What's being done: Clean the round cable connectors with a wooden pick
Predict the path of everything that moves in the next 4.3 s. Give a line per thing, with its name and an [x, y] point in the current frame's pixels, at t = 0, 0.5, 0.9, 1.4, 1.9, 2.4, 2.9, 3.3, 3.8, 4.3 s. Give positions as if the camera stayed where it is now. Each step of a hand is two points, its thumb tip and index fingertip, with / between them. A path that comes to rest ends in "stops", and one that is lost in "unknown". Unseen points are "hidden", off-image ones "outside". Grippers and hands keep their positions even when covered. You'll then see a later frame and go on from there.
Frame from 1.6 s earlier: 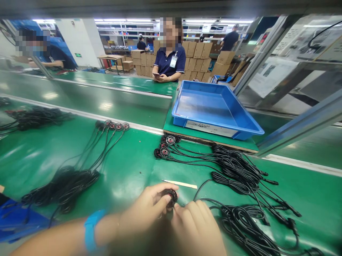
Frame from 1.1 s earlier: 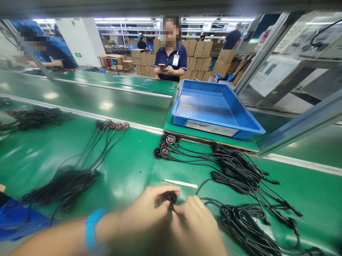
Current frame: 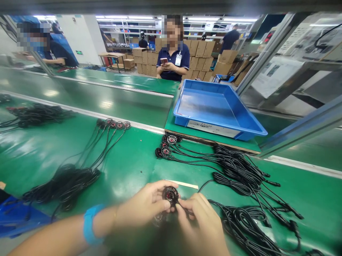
round connector with black cable: [170, 196] [165, 197] [166, 197] [164, 198] [165, 197] [166, 205] [167, 206] [166, 213] [167, 215] [167, 185]
left hand: [177, 205]/[180, 188] [170, 202]/[173, 196] [172, 204]/[173, 198] [170, 203]/[170, 198] [172, 201]/[171, 200] [165, 210]/[172, 209] [171, 208]/[176, 210] [174, 238]/[176, 221] [173, 224]/[177, 221] [171, 189]/[172, 174]
right hand: [182, 205]/[180, 208] [177, 210]/[175, 210] [179, 209]/[175, 207] [178, 209]/[176, 212] [176, 209]/[176, 212] [176, 213]/[176, 215] [178, 211]/[177, 213] [177, 217]/[172, 216] [175, 216]/[171, 217] [189, 181]/[183, 181]

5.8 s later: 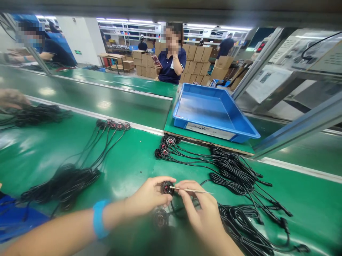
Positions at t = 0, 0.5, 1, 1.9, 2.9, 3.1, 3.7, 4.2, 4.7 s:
wooden pick: [190, 191] [186, 200] [190, 196] [187, 198] [190, 192] [187, 192] [190, 207] [174, 210] [170, 204]
left hand: [175, 200]/[177, 182] [172, 208]/[179, 195] [173, 206]/[179, 193] [175, 199]/[176, 182] [176, 198]/[175, 181] [175, 197]/[175, 181] [172, 200]/[173, 181] [170, 200]/[170, 187] [168, 200]/[169, 187]
right hand: [182, 193]/[178, 190] [177, 200]/[174, 202] [180, 197]/[177, 197] [180, 197]/[175, 192] [180, 191]/[175, 190] [179, 193]/[173, 191] [180, 200]/[179, 201] [172, 207]/[167, 206] [169, 208]/[163, 206]

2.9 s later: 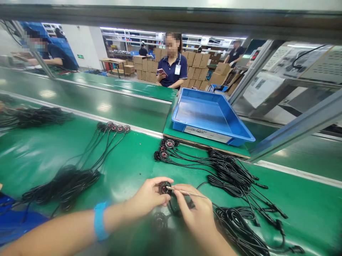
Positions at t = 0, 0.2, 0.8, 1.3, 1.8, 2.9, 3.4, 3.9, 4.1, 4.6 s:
wooden pick: [187, 193] [184, 192] [187, 207] [172, 212] [168, 205] hidden [182, 178] stops
round connector with black cable: [165, 189] [164, 188] [164, 188] [163, 192] [162, 191] [161, 187] [161, 188] [163, 204] [163, 207] [158, 197]
left hand: [174, 199]/[173, 182] [173, 198]/[173, 182] [170, 201]/[171, 182] [168, 201]/[168, 188] [166, 200]/[168, 188] [171, 199]/[166, 187] [166, 187]/[168, 185] [168, 208]/[170, 207] [169, 209]/[169, 210] [167, 197]/[165, 203]
right hand: [178, 192]/[173, 191] [176, 193]/[171, 191] [178, 200]/[176, 201] [170, 207]/[165, 206] [167, 209]/[162, 207] [183, 184]/[180, 184] [173, 198]/[170, 198] [172, 208]/[175, 221] [172, 208]/[176, 223] [166, 210]/[165, 211]

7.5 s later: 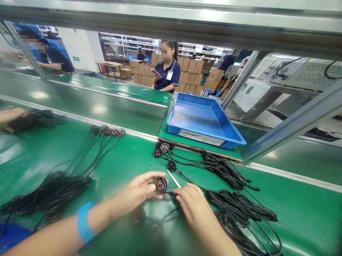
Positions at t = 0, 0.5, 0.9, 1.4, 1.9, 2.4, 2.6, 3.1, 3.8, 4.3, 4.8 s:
round connector with black cable: [161, 186] [159, 195] [160, 192] [159, 194] [162, 195] [162, 196] [163, 197] [162, 199] [161, 200] [160, 203] [160, 203]
left hand: [159, 188]/[165, 175] [159, 183]/[167, 187] [160, 193]/[166, 183] [160, 191]/[166, 185] [161, 193]/[168, 186] [163, 198]/[170, 191] [163, 201]/[170, 193] [165, 202]/[170, 195] [162, 205]/[171, 195] [162, 204]/[171, 201] [165, 205]/[171, 198]
right hand: [180, 198]/[173, 191] [174, 209]/[166, 203] [176, 206]/[171, 198] [174, 209]/[171, 204] [173, 213]/[171, 210] [172, 210]/[171, 210] [172, 210]/[171, 211] [170, 209]/[167, 210] [169, 209]/[168, 210] [169, 210]/[167, 212] [168, 212]/[168, 216]

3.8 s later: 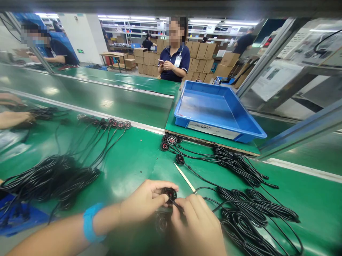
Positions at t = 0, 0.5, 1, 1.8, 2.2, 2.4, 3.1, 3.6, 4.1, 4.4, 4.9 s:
left hand: [170, 200]/[179, 190] [170, 199]/[179, 196] [173, 200]/[179, 193] [169, 205]/[180, 188] [172, 205]/[179, 191] [173, 203]/[179, 189] [173, 200]/[178, 186] [171, 204]/[176, 190] [167, 206]/[176, 197] [169, 203]/[175, 198] [169, 205]/[173, 199]
right hand: [177, 205]/[176, 205] [177, 206]/[176, 207] [176, 206]/[176, 211] [179, 208]/[177, 215] [179, 206]/[179, 208] [180, 205]/[179, 206] [180, 207]/[177, 205] [179, 206]/[179, 208] [177, 205]/[178, 214] stops

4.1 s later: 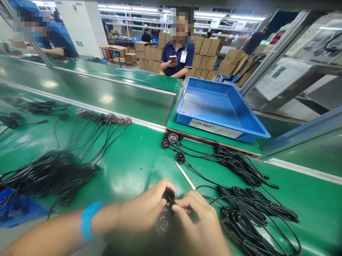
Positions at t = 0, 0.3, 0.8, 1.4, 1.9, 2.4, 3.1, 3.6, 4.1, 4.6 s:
round connector with black cable: [169, 197] [168, 197] [167, 198] [167, 197] [166, 197] [168, 195] [169, 206] [169, 189] [166, 196] [166, 183]
left hand: [167, 204]/[177, 195] [170, 201]/[176, 196] [170, 203]/[174, 197] [170, 203]/[174, 195] [170, 202]/[173, 198] [170, 199]/[176, 197] [169, 210]/[176, 211] [172, 198]/[177, 182] [172, 200]/[174, 198] [172, 194]/[176, 178]
right hand: [178, 203]/[178, 212] [176, 203]/[178, 213] [175, 205]/[178, 213] [177, 206]/[175, 212] [175, 204]/[176, 211] [178, 208]/[174, 208] [176, 210]/[177, 215] [180, 198]/[176, 202] [175, 204]/[175, 210] [191, 177]/[186, 175]

